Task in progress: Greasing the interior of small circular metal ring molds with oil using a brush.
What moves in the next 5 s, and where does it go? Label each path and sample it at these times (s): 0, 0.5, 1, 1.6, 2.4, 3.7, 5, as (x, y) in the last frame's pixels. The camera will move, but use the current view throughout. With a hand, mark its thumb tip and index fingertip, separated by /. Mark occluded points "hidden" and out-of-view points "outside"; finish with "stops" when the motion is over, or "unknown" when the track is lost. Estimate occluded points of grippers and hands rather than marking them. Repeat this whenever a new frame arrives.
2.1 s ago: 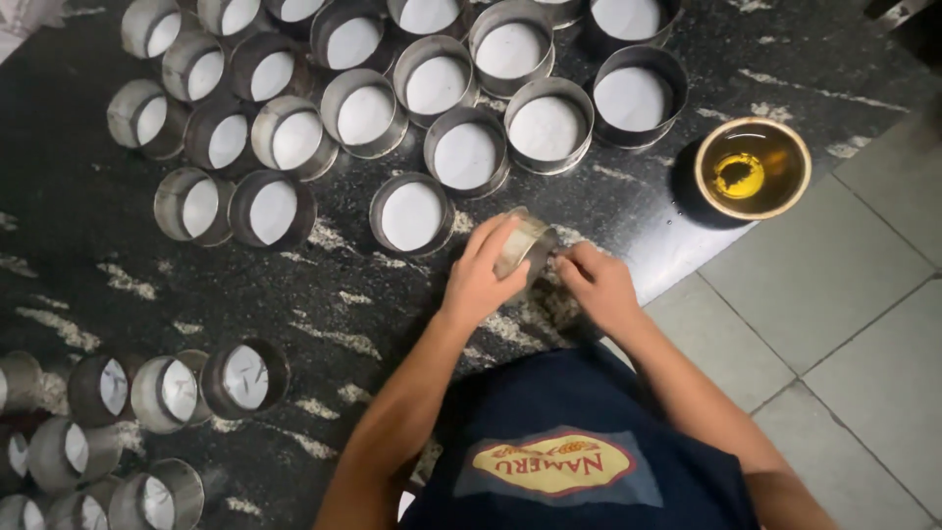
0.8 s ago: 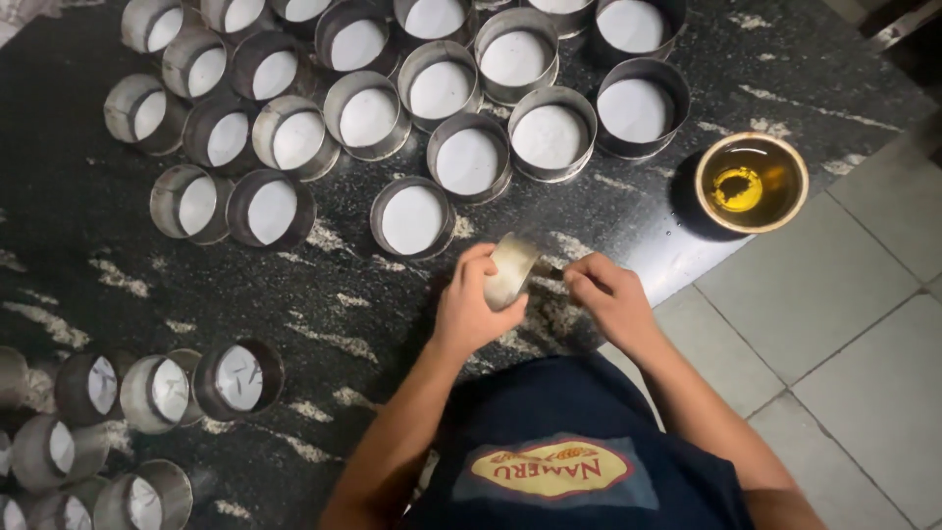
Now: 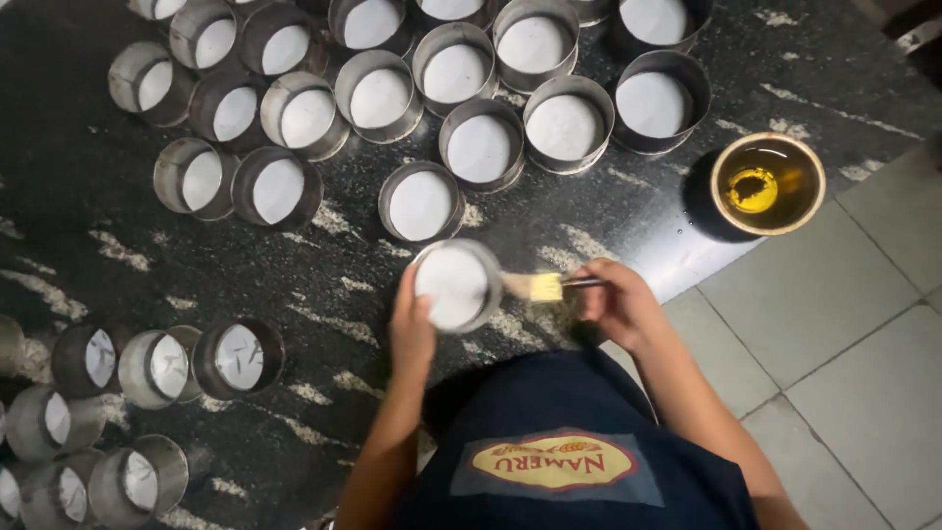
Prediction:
pastry brush: (551, 286) (607, 272) (755, 280) (710, 278) (719, 278) (767, 194) (558, 250)
silver metal ring mold: (455, 286) (343, 345) (279, 385) stops
dark metal ring mold: (421, 203) (421, 203) (421, 203) (436, 197) (523, 250) (572, 249) (564, 200)
dark metal ring mold: (238, 358) (238, 358) (198, 378) (204, 364) stops
left hand: (426, 300)/(417, 269) (299, 360)/(262, 356) (234, 356)/(209, 353) (386, 226)/(400, 246) (451, 282)/(445, 298) (485, 274)/(464, 286) (558, 228)/(553, 190)
right hand: (593, 268)/(580, 279) (654, 257)/(639, 273) (789, 311)/(778, 301) (745, 306)/(737, 298) (755, 307)/(750, 301) (794, 212)/(793, 216) (565, 249)/(563, 253)

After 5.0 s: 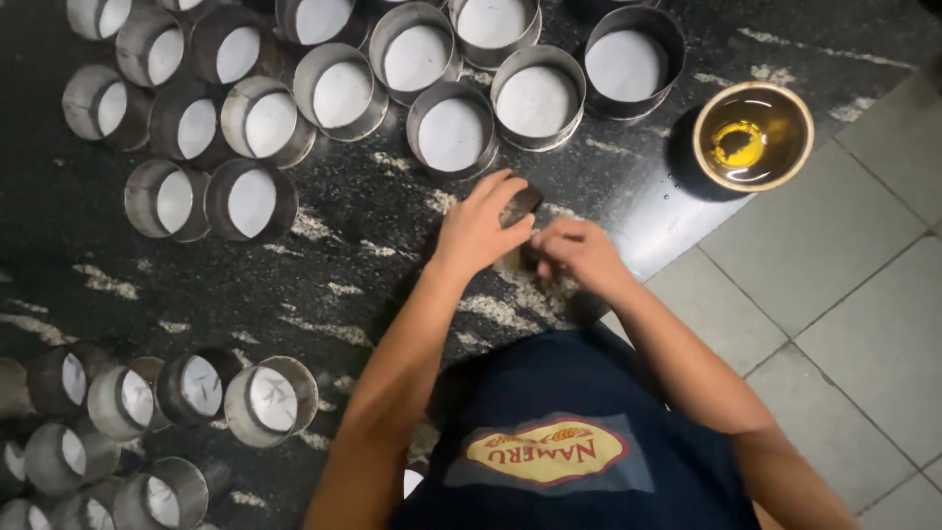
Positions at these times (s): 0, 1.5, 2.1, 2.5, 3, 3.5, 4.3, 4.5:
pastry brush: (533, 243) (494, 280) (488, 280) (484, 281) (471, 299) (505, 297) (554, 259) (630, 247)
silver metal ring mold: (272, 400) (272, 400) (272, 400) (272, 400) (272, 400) (251, 408) (142, 471) (142, 471)
dark metal ring mold: (514, 206) (464, 257) (453, 264) (454, 272) (431, 289) (331, 363) (187, 375) (187, 375)
dark metal ring mold: (250, 202) (250, 202) (250, 202) (250, 202) (250, 202) (250, 202) (240, 211) (303, 236)
left hand: (528, 222)/(520, 182) (466, 279)/(434, 242) (463, 295)/(429, 253) (462, 283)/(431, 246) (436, 317)/(399, 297) (300, 379)/(256, 383) (255, 241)/(262, 249) (303, 271)/(315, 275)
right hand: (540, 242)/(539, 245) (501, 267)/(512, 281) (493, 272)/(507, 287) (482, 292)/(495, 302) (477, 300)/(491, 306) (532, 280)/(532, 292) (588, 268)/(587, 267) (659, 264)/(656, 261)

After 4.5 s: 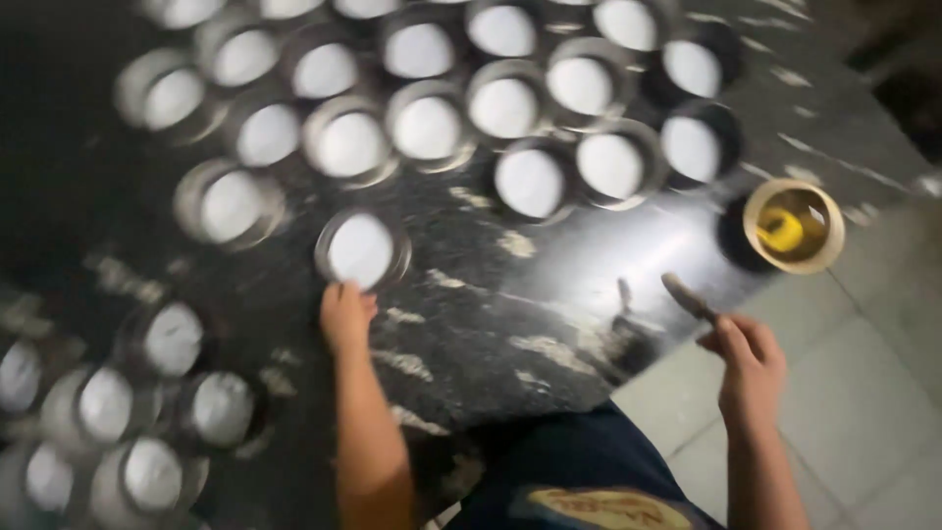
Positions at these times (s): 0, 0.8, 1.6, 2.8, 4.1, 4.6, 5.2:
pastry brush: (693, 302) (751, 261) (677, 261) (622, 292) (611, 291) (605, 301) (601, 314)
dark metal ring mold: (362, 250) (510, 282) (634, 248) (599, 265) (575, 276) (575, 279) (420, 338)
left hand: (347, 285)/(356, 290) (477, 300)/(469, 318) (645, 243)/(634, 206) (609, 284)/(586, 250) (591, 290)/(559, 263) (584, 310)/(551, 274) (376, 358)/(374, 357)
right hand: (724, 322)/(718, 318) (766, 282)/(759, 285) (716, 276)/(706, 273) (624, 293)/(621, 297) (614, 294)/(617, 298) (615, 290)/(618, 302) (637, 307)/(629, 310)

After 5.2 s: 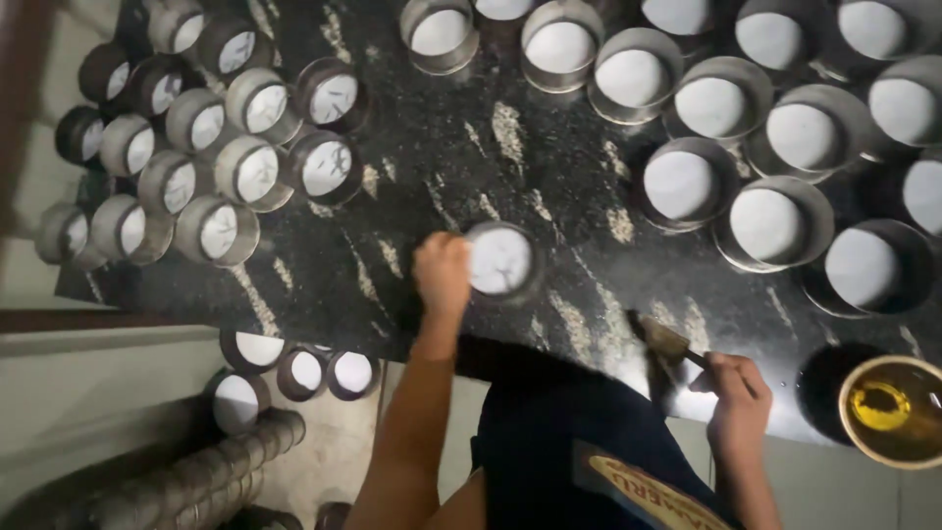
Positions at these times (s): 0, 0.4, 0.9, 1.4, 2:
pastry brush: (677, 346) (725, 356) (910, 443) (895, 416) (922, 418)
dark metal ring mold: (499, 261) (358, 219) stops
silver metal ring mold: (439, 32) (439, 32) (435, 73) (550, 262) (655, 287)
left hand: (463, 246)/(461, 246) (400, 151)/(381, 128) (466, 110)/(440, 99) (530, 255)/(518, 243) (648, 273)/(628, 259)
right hand: (718, 362)/(706, 361) (767, 382)/(757, 384) (923, 483)/(912, 479) (910, 444)/(900, 441) (940, 456)/(929, 448)

